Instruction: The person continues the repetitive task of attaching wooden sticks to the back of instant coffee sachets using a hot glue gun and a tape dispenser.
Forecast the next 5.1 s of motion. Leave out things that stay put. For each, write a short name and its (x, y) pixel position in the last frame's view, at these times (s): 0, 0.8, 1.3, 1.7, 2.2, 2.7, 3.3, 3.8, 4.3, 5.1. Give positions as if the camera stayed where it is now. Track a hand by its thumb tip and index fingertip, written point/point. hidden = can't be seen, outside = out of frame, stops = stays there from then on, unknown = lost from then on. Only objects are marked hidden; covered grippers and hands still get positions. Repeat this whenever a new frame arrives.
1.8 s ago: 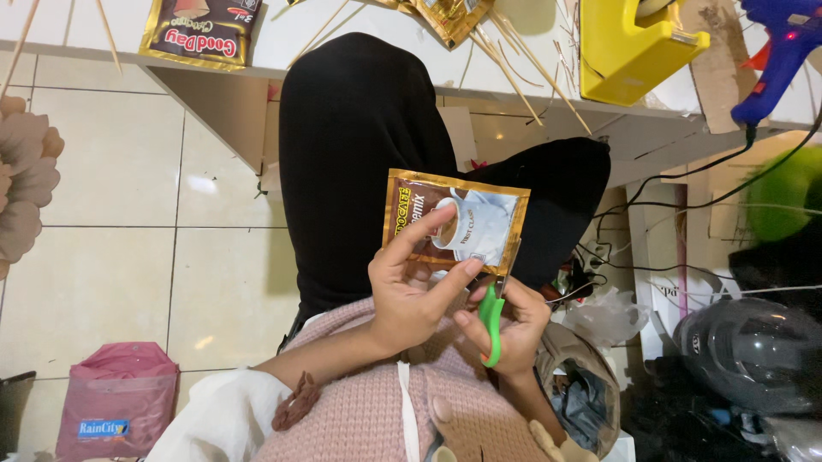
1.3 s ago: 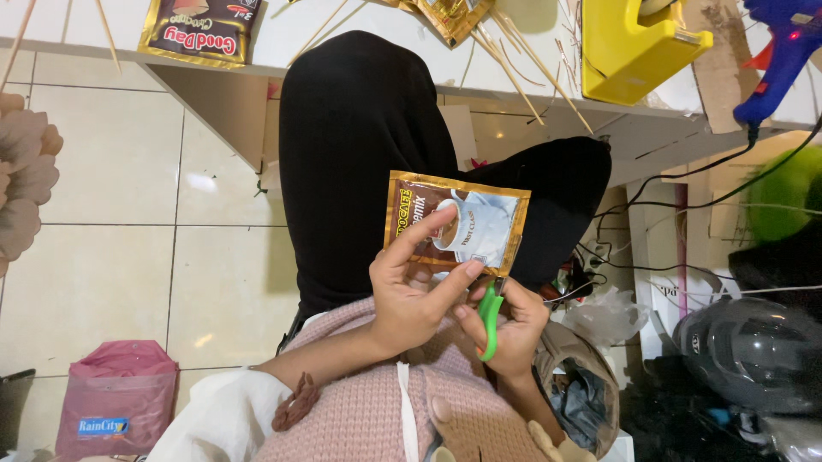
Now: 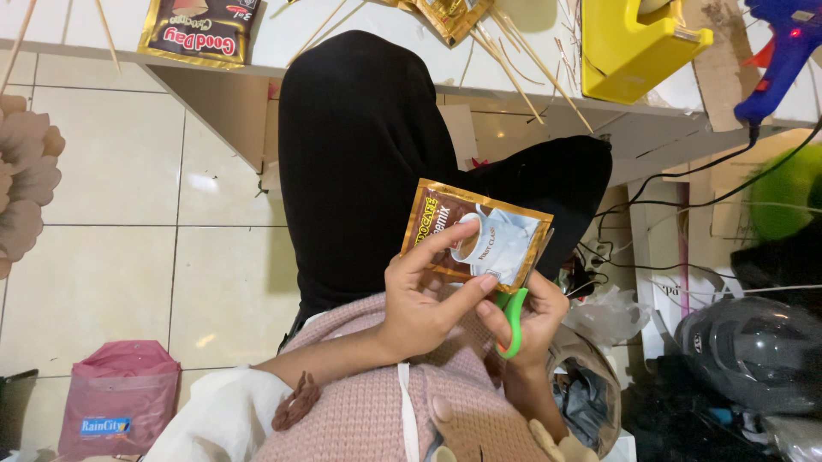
green-handled scissors: (520, 293) (521, 291) (518, 291) (517, 290) (526, 285) (541, 275) (556, 284) (572, 282) (575, 283) (579, 302)
left hand: (498, 286)/(475, 229) (500, 285)/(478, 225) (497, 287)/(475, 227) (495, 285)/(475, 227) (497, 289)/(478, 231) (494, 283)/(473, 227) (488, 290)/(406, 194) (482, 291)/(442, 203) (474, 282)/(428, 205) (472, 275)/(432, 181)
right hand: (474, 309)/(493, 299) (475, 308)/(495, 296) (477, 295)/(493, 293) (482, 284)/(494, 293) (484, 287)/(499, 294) (495, 293)/(511, 287) (507, 301)/(529, 297) (526, 294)/(546, 290) (527, 296)/(551, 291) (516, 295)/(559, 299)

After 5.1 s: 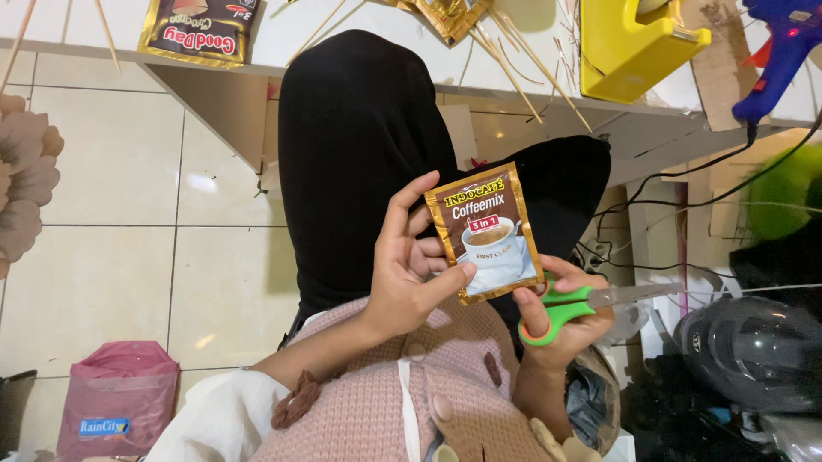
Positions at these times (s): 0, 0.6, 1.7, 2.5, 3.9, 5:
Indocafe Coffeemix sachet: (484, 234) (485, 233) (490, 243) (498, 268) (479, 246) (495, 255)
green-handled scissors: (581, 302) (581, 307) (582, 308) (618, 288) (565, 281) (585, 282)
left hand: (475, 275)/(434, 181) (468, 274)/(427, 180) (468, 271)/(447, 188) (479, 288)/(495, 215) (459, 258)/(446, 187) (449, 238)/(443, 236)
right hand: (517, 295)/(561, 298) (516, 297)/(562, 301) (521, 300)/(558, 302) (560, 275)/(597, 279) (506, 298)/(540, 287) (525, 295)/(557, 288)

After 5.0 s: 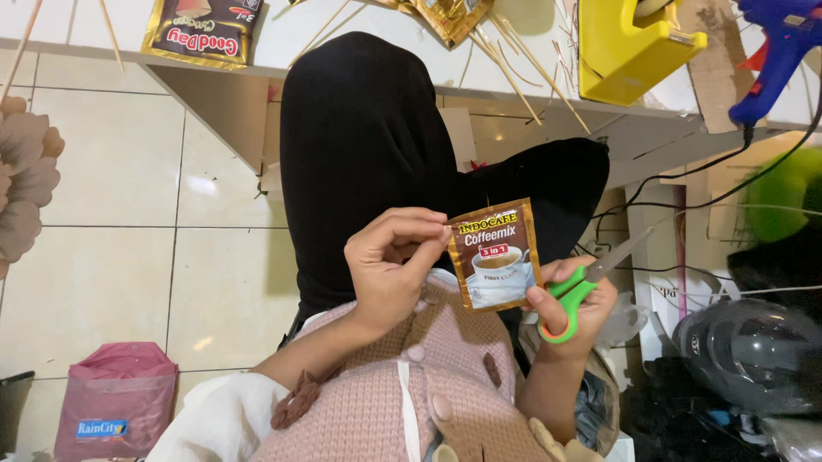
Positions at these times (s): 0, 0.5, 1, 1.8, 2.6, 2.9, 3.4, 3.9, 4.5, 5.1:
Indocafe Coffeemix sachet: (495, 254) (509, 238) (518, 230) (530, 225) (532, 228) (536, 229) (507, 250) (511, 250) (494, 265) (496, 269)
green-handled scissors: (583, 281) (568, 282) (572, 269) (584, 268) (587, 266) (592, 267) (574, 280) (577, 278) (562, 280) (568, 272)
left hand: (448, 236)/(443, 234) (478, 263)/(470, 218) (486, 271)/(485, 218) (472, 263)/(488, 235) (460, 271)/(490, 240) (462, 270)/(472, 239) (476, 271)/(482, 262) (481, 277)/(482, 270) (474, 266)/(453, 282) (476, 255)/(476, 268)
right hand: (524, 294)/(555, 287) (513, 290)/(543, 287) (515, 275)/(545, 272) (522, 269)/(557, 268) (532, 270)/(567, 264) (541, 270)/(574, 265) (512, 298)/(545, 290) (516, 293)/(549, 285) (497, 298)/(529, 285) (492, 280)/(536, 278)

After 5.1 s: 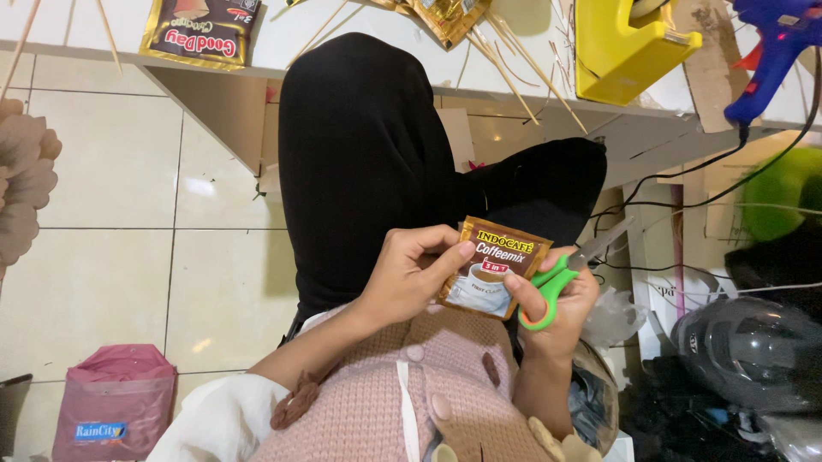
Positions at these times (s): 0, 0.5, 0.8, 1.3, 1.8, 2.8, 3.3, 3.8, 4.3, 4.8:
Indocafe Coffeemix sachet: (495, 267) (476, 255) (457, 245) (452, 253) (436, 259) (431, 272) (472, 250) (460, 243) (463, 244) (466, 246)
green-handled scissors: (565, 269) (539, 277) (578, 234) (526, 68) (505, 14) stops
blue hot glue gun: (778, 46) (778, 46) (778, 46) (778, 46) (778, 46) (778, 46) (778, 46) (778, 46) (797, 31) (812, 18)
left hand: (474, 253)/(474, 266) (458, 245)/(456, 255) (469, 255)/(459, 233) (454, 259)/(458, 233) (441, 257)/(450, 238) (439, 231)/(476, 237) (481, 278)/(466, 290) (463, 258)/(481, 245) stops
right hand: (490, 278)/(533, 275) (474, 290)/(511, 281) (510, 252)/(551, 239) (513, 134)/(537, 57) (503, 78)/(529, 18) (432, 290)/(457, 231) (482, 245)/(498, 234) (764, 62)/outside (772, 27)/(765, 44) (776, 2)/(805, 13)

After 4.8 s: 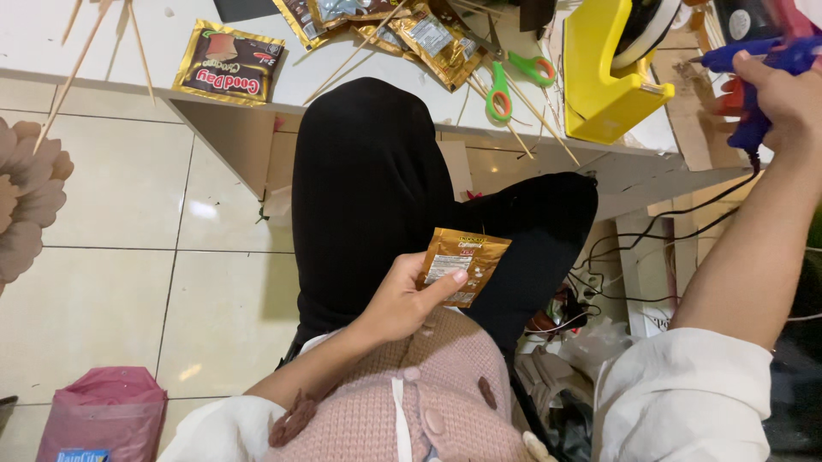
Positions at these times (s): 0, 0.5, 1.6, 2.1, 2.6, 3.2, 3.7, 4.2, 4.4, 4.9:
Indocafe Coffeemix sachet: (464, 267) (460, 264) (447, 250) (443, 243) (445, 242) (439, 240) (432, 237) (429, 235) (428, 233) (422, 230)
blue hot glue gun: (766, 74) (767, 73) (611, 325) (504, 312) (506, 308) (502, 308) (501, 309) (502, 314) (501, 314) (497, 317)
left hand: (464, 281)/(481, 268) (463, 279)/(477, 270) (450, 280)/(455, 245) (428, 256)/(455, 239) (431, 255)/(458, 236) (427, 252)/(453, 236) (421, 253)/(444, 234) (417, 252)/(440, 229) (414, 251)/(437, 229) (408, 247)/(430, 221)
right hand: (738, 58)/(765, 68) (739, 61)/(744, 80) (635, 379)/(587, 340) (526, 361)/(496, 333) (524, 346)/(496, 329) (521, 344)/(496, 331) (517, 345)/(496, 339) (519, 346)/(498, 344) (518, 345)/(499, 345) (506, 348)/(495, 346)

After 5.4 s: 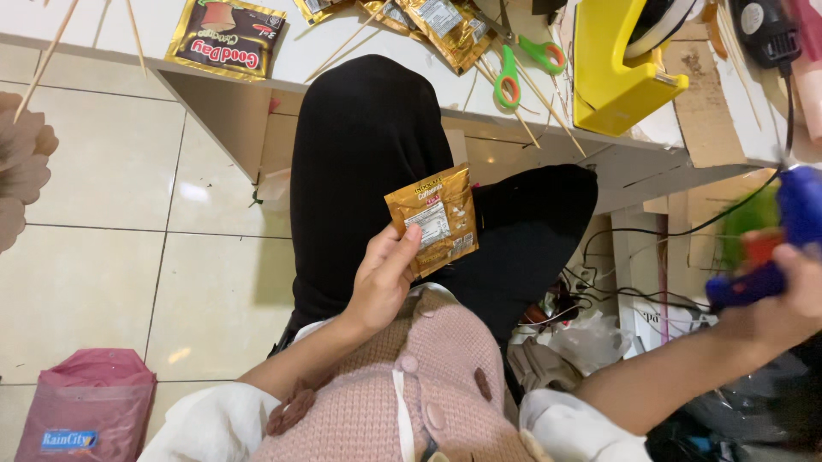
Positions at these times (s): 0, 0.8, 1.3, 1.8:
blue hot glue gun: (794, 237) (762, 99) stops
right hand: (781, 256)/(784, 241) (735, 110)/(755, 110) (743, 131)/(774, 116) (648, 189)/(657, 181)

